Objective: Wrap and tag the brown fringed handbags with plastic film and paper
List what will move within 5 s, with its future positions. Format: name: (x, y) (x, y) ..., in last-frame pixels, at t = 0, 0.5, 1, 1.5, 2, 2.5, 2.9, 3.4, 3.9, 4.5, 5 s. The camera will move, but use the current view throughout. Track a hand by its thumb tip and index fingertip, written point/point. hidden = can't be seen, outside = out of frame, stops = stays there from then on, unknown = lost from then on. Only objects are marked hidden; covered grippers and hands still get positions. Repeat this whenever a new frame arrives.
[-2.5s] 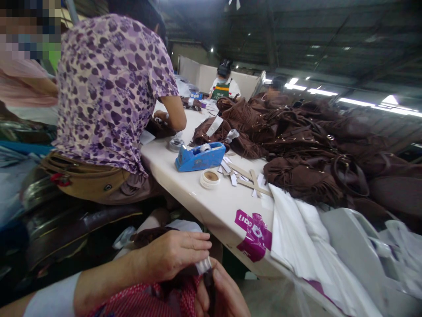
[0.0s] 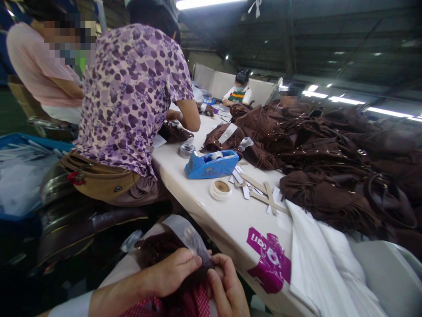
brown fringed handbag: (168, 254) (183, 260) (188, 261) (178, 269) (167, 264) (164, 262) (165, 257) (166, 262) (164, 257) (159, 252) (158, 252)
translucent plastic film strip: (188, 236) (195, 286) (176, 278) (140, 295) (139, 308) (118, 303) (140, 300) (144, 284) (150, 289) (154, 297) (155, 304)
left hand: (207, 258)/(212, 270) (192, 315)/outside (170, 289)/(165, 286) (154, 293)/(151, 300) (155, 301)/(153, 308) (146, 292)/(154, 288) (158, 289)/(157, 291) (159, 269)/(149, 274) (156, 274)/(148, 284) (158, 281)/(152, 292) (164, 285)/(156, 294)
right hand: (211, 269)/(207, 263) (204, 292)/(195, 278) (205, 277)/(202, 276) (187, 290)/(201, 313) (166, 294)/outside (177, 291)/(178, 309) (167, 295)/(164, 311) (184, 290)/(178, 258) (181, 289)/(168, 269) (172, 300)/(159, 284) (163, 311)/(160, 280)

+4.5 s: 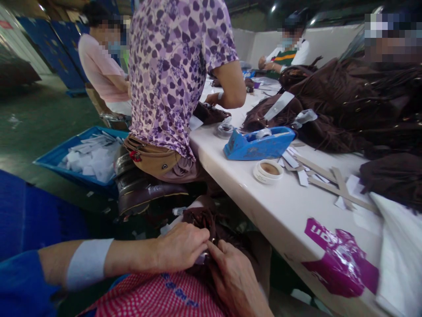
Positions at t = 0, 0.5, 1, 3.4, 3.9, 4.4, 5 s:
brown fringed handbag: (201, 222) (201, 222) (198, 222) (201, 254) (203, 258) (204, 256) (200, 253)
translucent plastic film strip: (201, 256) (202, 262) (197, 267) (214, 226) (213, 228) (214, 225) (210, 223)
left hand: (203, 245)/(199, 252) (208, 249)/(202, 254) (212, 250)/(213, 244) (214, 208)/(212, 208) (215, 209)/(212, 212) (216, 205)/(212, 209) (218, 213)/(217, 222)
right hand: (215, 263)/(203, 248) (208, 269)/(204, 245) (205, 271)/(204, 265) (225, 254)/(218, 255) (221, 254)/(215, 249) (218, 241)/(217, 240) (216, 242)/(212, 238)

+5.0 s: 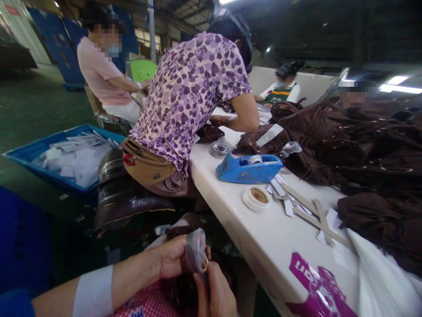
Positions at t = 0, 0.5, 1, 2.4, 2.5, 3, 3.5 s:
brown fringed handbag: (181, 286) (180, 288) (182, 288) (184, 280) (185, 282) (183, 274) (183, 262)
translucent plastic film strip: (196, 250) (193, 252) (194, 252) (207, 269) (209, 270) (211, 267) (214, 266)
left hand: (205, 239)/(204, 249) (199, 243)/(206, 250) (204, 246)/(201, 255) (206, 253)/(211, 249) (209, 257)/(213, 254) (214, 256)/(205, 258) (213, 263)/(208, 259)
right hand: (200, 274)/(196, 268) (201, 275)/(196, 277) (200, 274)/(205, 260) (219, 265)/(214, 269) (218, 261)/(215, 271) (216, 252)/(212, 264) (219, 259)/(215, 256)

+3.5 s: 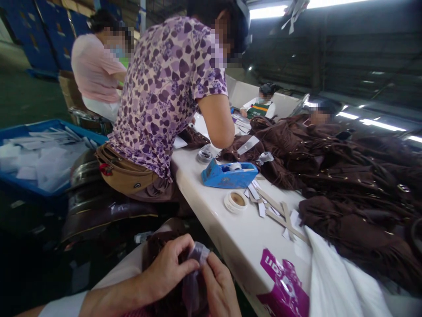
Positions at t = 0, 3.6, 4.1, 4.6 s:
brown fringed handbag: (165, 269) (170, 240) (173, 259) (172, 256)
translucent plastic film strip: (195, 269) (223, 251) (224, 264) (233, 285)
cardboard paper strip: hidden (307, 250) (243, 288) (248, 308)
left hand: (195, 266)/(190, 262) (224, 254)/(226, 258) (228, 269)/(231, 262) (226, 285)/(240, 284)
right hand: (201, 261)/(196, 259) (295, 232)/(293, 242) (249, 294)/(245, 308) (253, 305)/(246, 316)

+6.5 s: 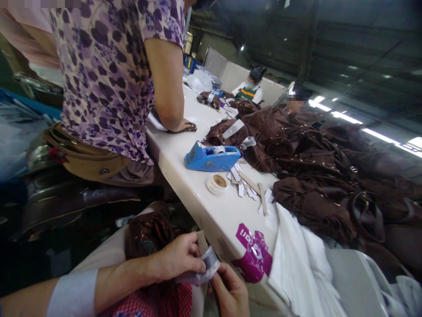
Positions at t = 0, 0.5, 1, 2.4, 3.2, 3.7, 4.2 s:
brown fringed handbag: (150, 238) (151, 235) (162, 258) hidden hidden (148, 238) (152, 241)
translucent plastic film strip: (204, 268) (206, 254) (207, 255) hidden hidden (183, 270) (177, 268)
cardboard paper strip: (203, 245) (212, 262) (214, 248) hidden hidden (193, 267) (192, 272)
left hand: (203, 273)/(208, 251) (206, 258)/(213, 253) (205, 263)/(209, 257) outside (219, 208)/(220, 204) (190, 270)/(190, 269) (192, 262)/(192, 264)

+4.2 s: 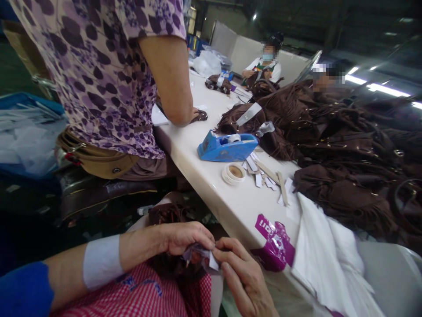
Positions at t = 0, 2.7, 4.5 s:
brown fringed handbag: (173, 231) (184, 241) (179, 233)
translucent plastic film strip: (198, 255) (216, 239) (213, 243)
cardboard paper strip: (213, 260) (225, 238) (222, 237)
left hand: (212, 250)/(212, 252) (223, 241)/(224, 236) (227, 229)/(220, 232)
right hand: (224, 263)/(209, 261) (260, 292)/(258, 312) (232, 250)/(237, 250)

